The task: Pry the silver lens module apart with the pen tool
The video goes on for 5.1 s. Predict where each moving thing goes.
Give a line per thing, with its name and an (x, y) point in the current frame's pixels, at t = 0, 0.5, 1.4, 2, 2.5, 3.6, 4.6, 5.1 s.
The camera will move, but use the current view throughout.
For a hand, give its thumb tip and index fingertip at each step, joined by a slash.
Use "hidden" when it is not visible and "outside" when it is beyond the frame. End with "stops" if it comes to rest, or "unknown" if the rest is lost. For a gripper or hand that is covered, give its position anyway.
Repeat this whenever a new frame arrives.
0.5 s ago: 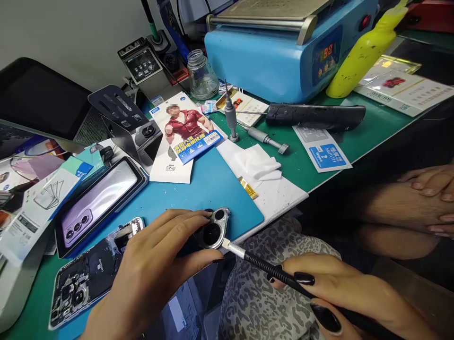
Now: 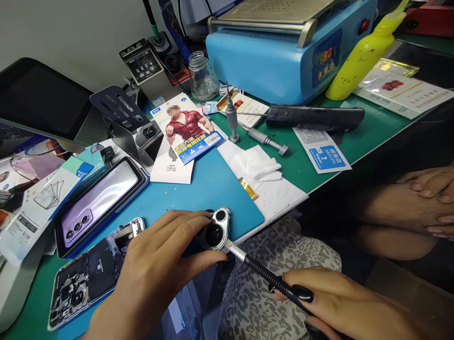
black pen tool with metal blade: hidden (287, 272) (281, 284) (264, 270) (260, 269) (256, 262) (248, 253) (243, 254)
left hand: (223, 254)/(212, 224) (225, 250)/(214, 224) (227, 247)/(216, 227) (213, 247)/(213, 223) (212, 245)/(211, 220) (216, 247)/(212, 223) (216, 243)/(211, 219) (220, 251)/(212, 225)

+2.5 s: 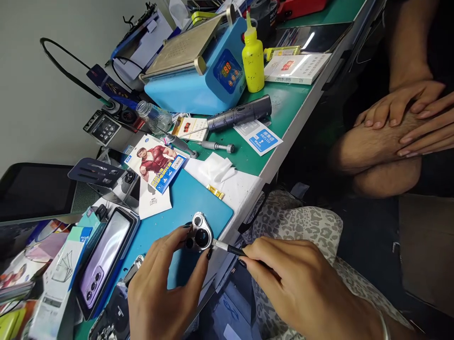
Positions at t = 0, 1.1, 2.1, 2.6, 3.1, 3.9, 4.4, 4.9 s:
black pen tool with metal blade: (238, 252) (236, 248) (231, 244) (227, 246) (223, 246) (215, 243) (220, 242) (221, 237)
right hand: (252, 251)/(255, 273) (248, 244)/(252, 266) (235, 247)/(252, 249) (235, 248)/(248, 256) (228, 243)/(244, 276) (223, 246)/(234, 261) (230, 244)/(236, 258) (225, 243)/(239, 241)

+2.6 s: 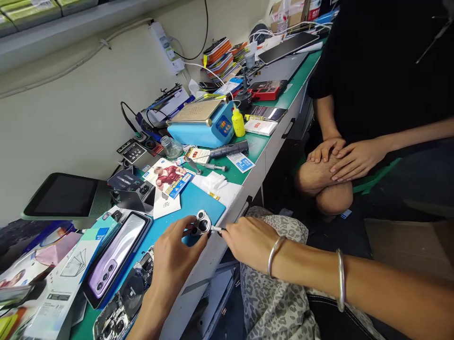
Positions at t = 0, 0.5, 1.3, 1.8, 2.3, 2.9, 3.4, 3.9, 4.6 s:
right hand: (226, 228)/(235, 240) (222, 227)/(232, 251) (219, 227)/(225, 243) (223, 227)/(226, 242) (219, 227)/(229, 231) (220, 228)/(229, 229) (228, 228)/(234, 240) (228, 224)/(238, 239) (228, 227)/(240, 243)

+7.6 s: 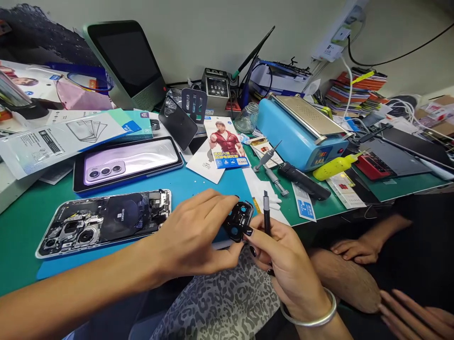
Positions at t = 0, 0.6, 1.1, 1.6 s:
black pen tool with metal blade: (267, 227) (270, 228) (277, 229) (265, 229)
left hand: (240, 234)/(242, 204) (244, 241)/(247, 202) (252, 251)/(248, 202) (259, 253)/(244, 194)
right hand: (246, 227)/(255, 238) (251, 231)/(255, 243) (256, 231)/(260, 245) (253, 229)/(251, 240)

